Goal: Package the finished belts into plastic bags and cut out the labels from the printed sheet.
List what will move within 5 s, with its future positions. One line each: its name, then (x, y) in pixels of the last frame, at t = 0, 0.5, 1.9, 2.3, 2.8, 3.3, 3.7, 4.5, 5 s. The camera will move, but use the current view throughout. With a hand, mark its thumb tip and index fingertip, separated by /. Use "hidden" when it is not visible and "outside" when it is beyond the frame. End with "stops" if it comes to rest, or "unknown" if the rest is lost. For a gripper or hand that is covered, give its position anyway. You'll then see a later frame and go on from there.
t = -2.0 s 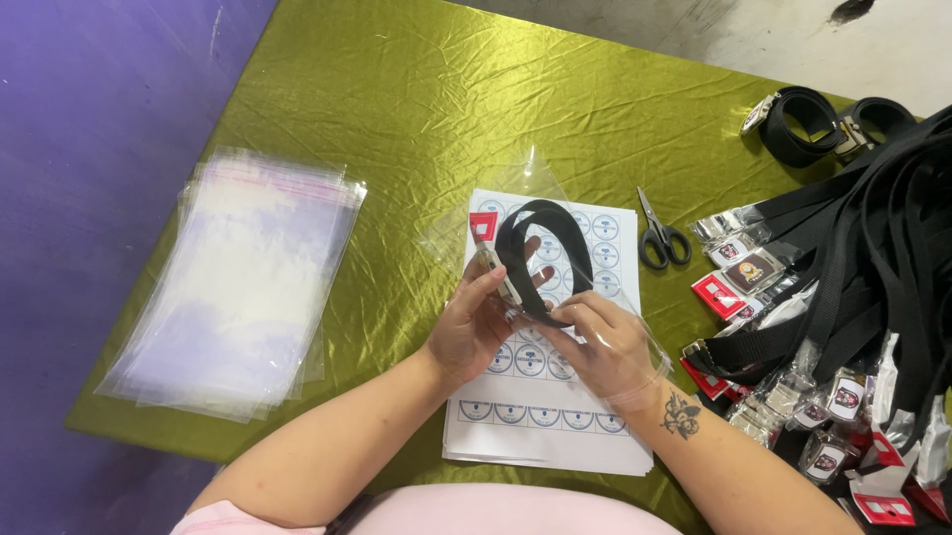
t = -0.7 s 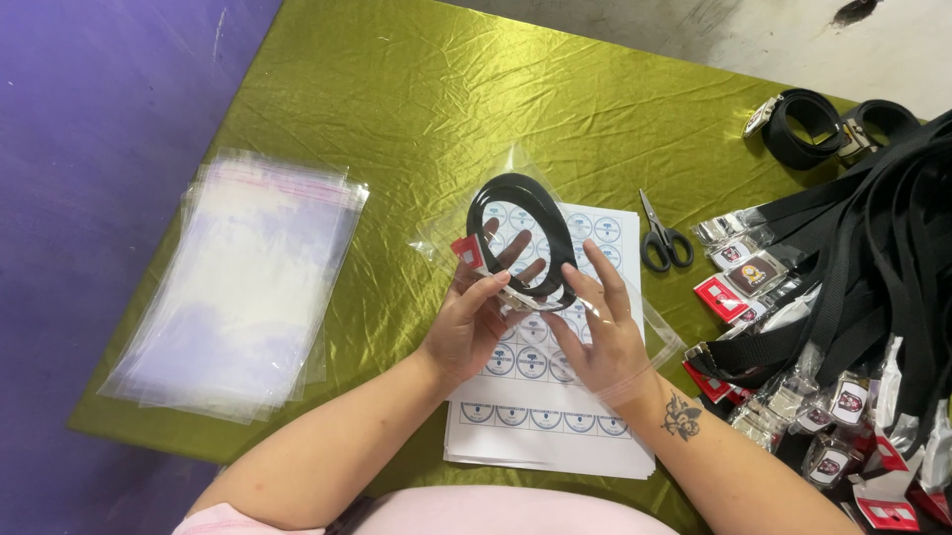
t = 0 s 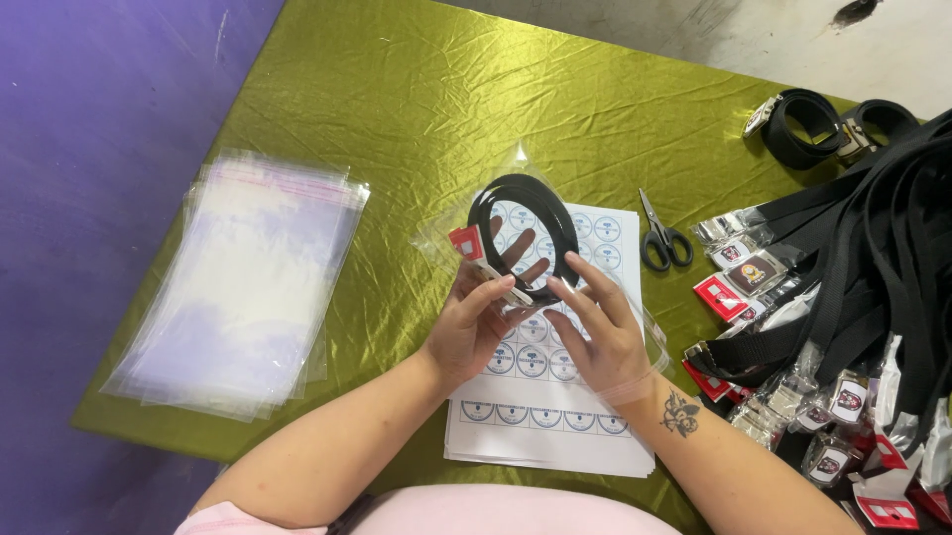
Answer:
coiled black belt in clear plastic bag: (524, 242) (538, 251) (506, 207) (507, 195) stops
black-handled scissors: (659, 235) (659, 235) (659, 235) (658, 231) (691, 215) (613, 302) (705, 250) (554, 370) (558, 362)
sheet piece of round blue labels: (524, 361) (524, 361) (524, 361) (536, 349) (537, 355) (572, 347) (598, 252) (487, 229) (501, 243)
left hand: (514, 280)/(500, 221) (528, 298)/(521, 243) (489, 253)/(490, 227) (488, 324)/(456, 289) (499, 282)/(505, 280) (529, 269)/(534, 258) (558, 319)/(555, 307) (490, 296)/(489, 277) (505, 306)/(504, 297)
right hand: (548, 311)/(549, 279) (551, 314)/(543, 293) (686, 236)/(681, 231) (663, 250)/(680, 250) (700, 230)/(706, 230) (575, 333)/(591, 309) (651, 258)/(665, 252) (574, 422)/(541, 421) (571, 404)/(548, 410)

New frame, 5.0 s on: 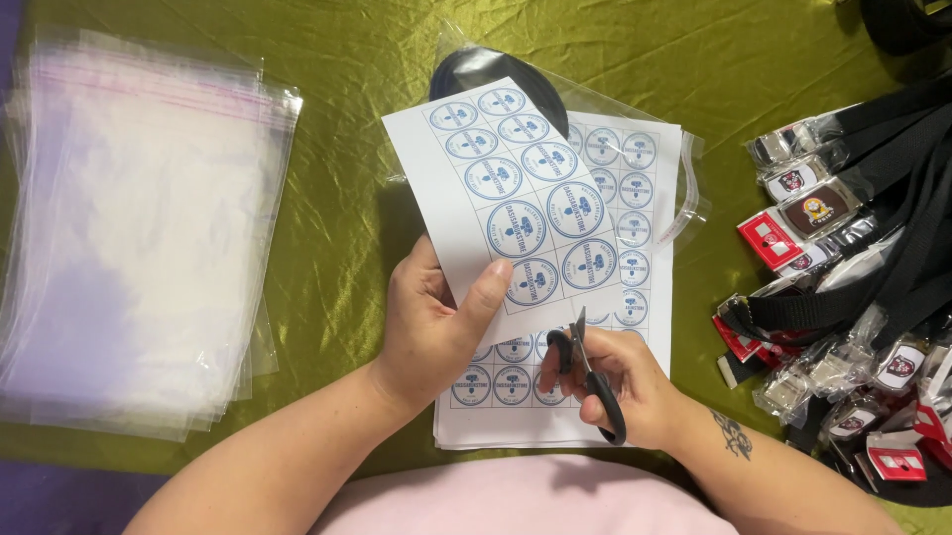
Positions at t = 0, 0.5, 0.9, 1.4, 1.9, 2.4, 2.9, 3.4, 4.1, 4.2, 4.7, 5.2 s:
sheet piece of round blue labels: (506, 208) (507, 209) (501, 210) (501, 208) (479, 160) (474, 151) (507, 161) (498, 161) (510, 162) (518, 162) (515, 168) (526, 172)
left hand: (501, 268)/(498, 249) (505, 270)/(502, 251) (500, 269)/(498, 247) (497, 267)/(495, 245) (518, 285)/(512, 247) (503, 273)/(489, 251) (519, 288)/(504, 275) (519, 283)/(499, 270) (524, 290)/(507, 265) (526, 292)/(510, 264) (529, 294)/(513, 274) (537, 299)/(519, 270)
right hand: (590, 405)/(551, 381) (582, 404)/(549, 380) (569, 402)/(560, 387) (557, 390)/(560, 385) (549, 388)/(563, 383) (549, 388)/(563, 383) (563, 397)/(562, 386) (561, 389)/(564, 386) (558, 385)/(591, 382) (561, 384)/(602, 381) (560, 380)/(604, 378) (557, 384)/(580, 384)

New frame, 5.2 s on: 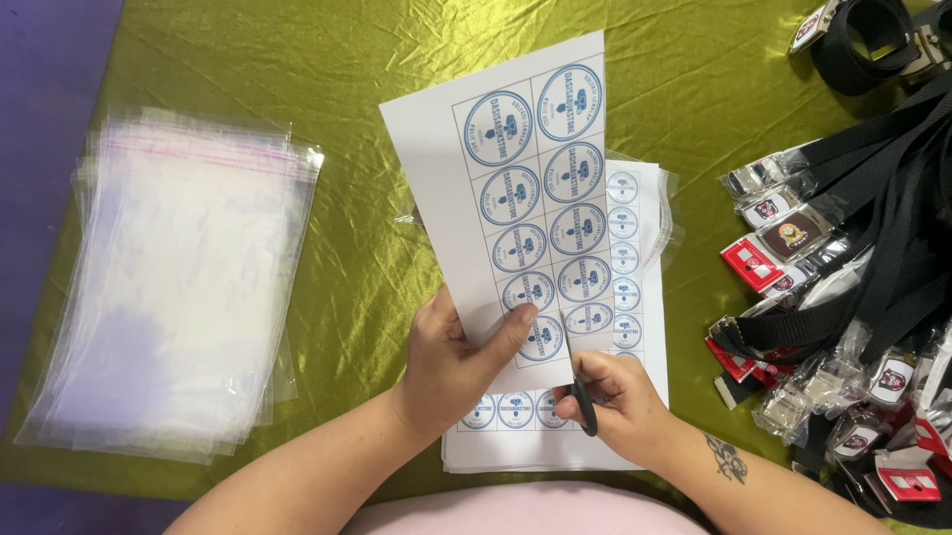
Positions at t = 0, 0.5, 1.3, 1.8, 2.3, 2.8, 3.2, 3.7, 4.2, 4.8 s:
black-handled scissors: (579, 386) (579, 381) (588, 389) (589, 388) (589, 385) (593, 387) (593, 387) (597, 388) (599, 385) (592, 390)
sheet piece of round blue labels: (512, 208) (522, 216) (531, 228) (536, 239) (539, 244) (552, 256) (549, 258) (559, 269) (526, 296) (525, 309)
left hand: (527, 317)/(512, 293) (531, 320)/(515, 294) (540, 331)/(527, 314) (544, 335)/(538, 306) (547, 337)/(540, 312) (554, 344)/(547, 324) (555, 345)/(550, 323) (563, 353)/(568, 336) (517, 318)/(521, 301) (532, 322)/(523, 284)
right hand: (555, 402)/(579, 403) (558, 397)/(603, 394) (564, 402)/(593, 392) (567, 385)/(582, 387) (569, 379)/(587, 390) (568, 379)/(566, 374) (568, 377)/(581, 384) (570, 378)/(563, 371) (582, 386)/(603, 394) (575, 392)/(602, 394)

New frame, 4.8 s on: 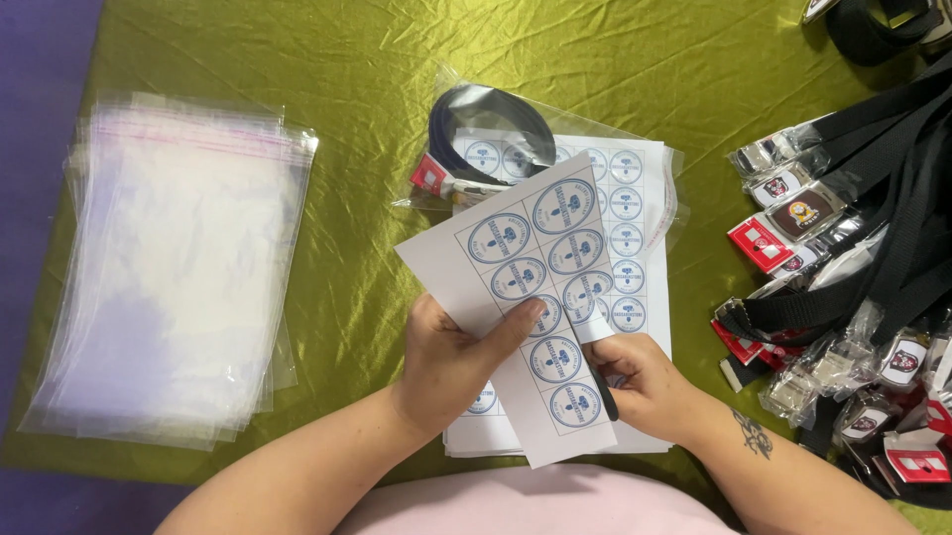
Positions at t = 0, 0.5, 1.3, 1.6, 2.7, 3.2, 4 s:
sheet piece of round blue labels: (528, 297) (525, 295) (536, 310) (535, 310) (537, 335) (545, 338) (544, 344)
left hand: (535, 310)/(526, 272) (534, 310)/(523, 275) (548, 318)/(543, 294) (545, 318)/(541, 294) (536, 310)/(528, 297) (549, 321)/(542, 304) (539, 321)/(541, 296)
right hand: (580, 380)/(608, 381) (580, 380)/(612, 384) (579, 378)/(591, 380) (580, 376)/(598, 381) (573, 381)/(595, 385) (572, 381)/(558, 368) (576, 374)/(568, 372)

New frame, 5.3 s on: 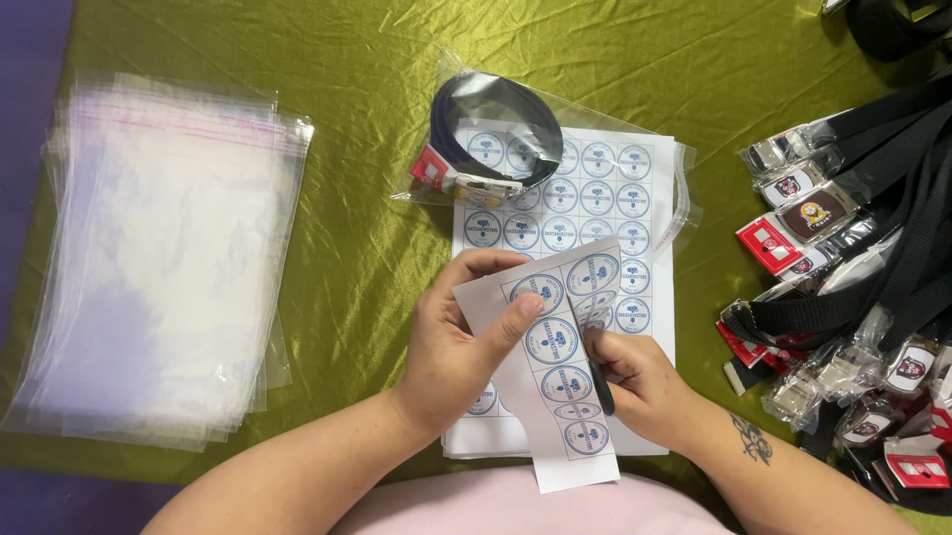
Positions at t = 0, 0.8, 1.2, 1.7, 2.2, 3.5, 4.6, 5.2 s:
black-handled scissors: (591, 360) (586, 366) (587, 367) (587, 366) (583, 362) (577, 347) (572, 324) (569, 329)
sheet piece of round blue labels: (550, 360) (538, 375) (537, 376) (545, 385) (545, 385) (538, 390) (531, 368) (533, 374)
narrow strip of round blue labels: hidden hidden hidden hidden hidden (558, 295) (556, 286) (574, 315)
left hand: (535, 305)/(521, 270) (538, 313)/(559, 277) (542, 318)/(559, 276) (554, 334)/(572, 283) (552, 335)/(569, 272) (546, 330)/(556, 256) unknown
right hand: (577, 371)/(609, 378) (570, 378)/(606, 379) (572, 379)/(609, 381) (571, 380)/(594, 384) (573, 374)/(609, 382) (577, 370)/(589, 381) (555, 347)/(567, 360) (555, 352)/(564, 366)

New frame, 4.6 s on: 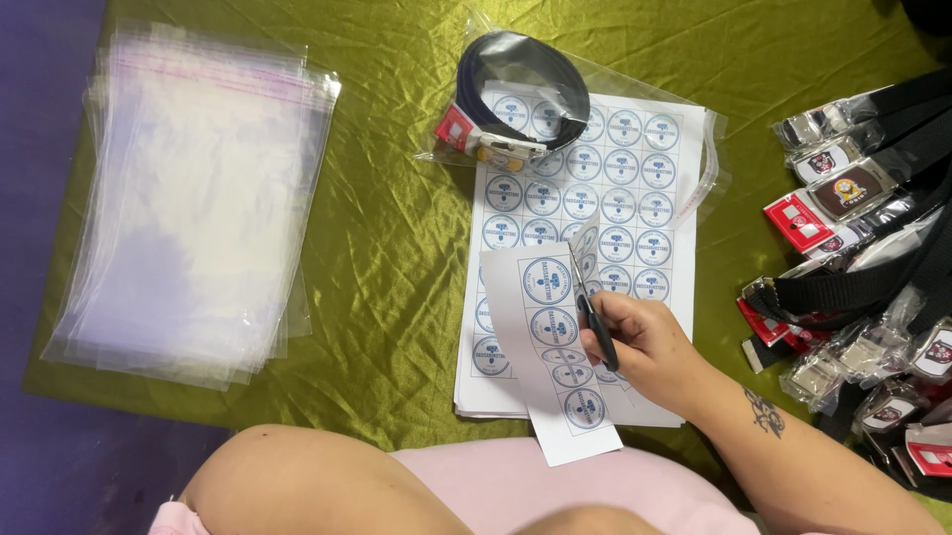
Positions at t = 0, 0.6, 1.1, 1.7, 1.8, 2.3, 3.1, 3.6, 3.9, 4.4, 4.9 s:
black-handled scissors: (591, 309) (587, 313) (585, 308) (577, 312) (579, 315) (660, 269) (663, 262) (704, 249) (697, 264) (699, 264) (691, 257)
sheet piece of round blue labels: (547, 351) (549, 356) (551, 357) (551, 365) (545, 365) (532, 341) (535, 333) (579, 253) stops
narrow strip of round blue labels: (586, 250) (602, 280) (609, 283) (594, 283) (594, 291) (628, 268) stops
right hand: (573, 331)/(584, 344) (572, 336)/(581, 350) (574, 332)/(579, 344) (567, 335)/(578, 346) (567, 337)/(583, 345) (670, 300)/(685, 266) (678, 297)/(679, 249) (704, 278)/(724, 242) (701, 297)/(724, 268) (718, 299)/(724, 269) (720, 291)/(717, 262)

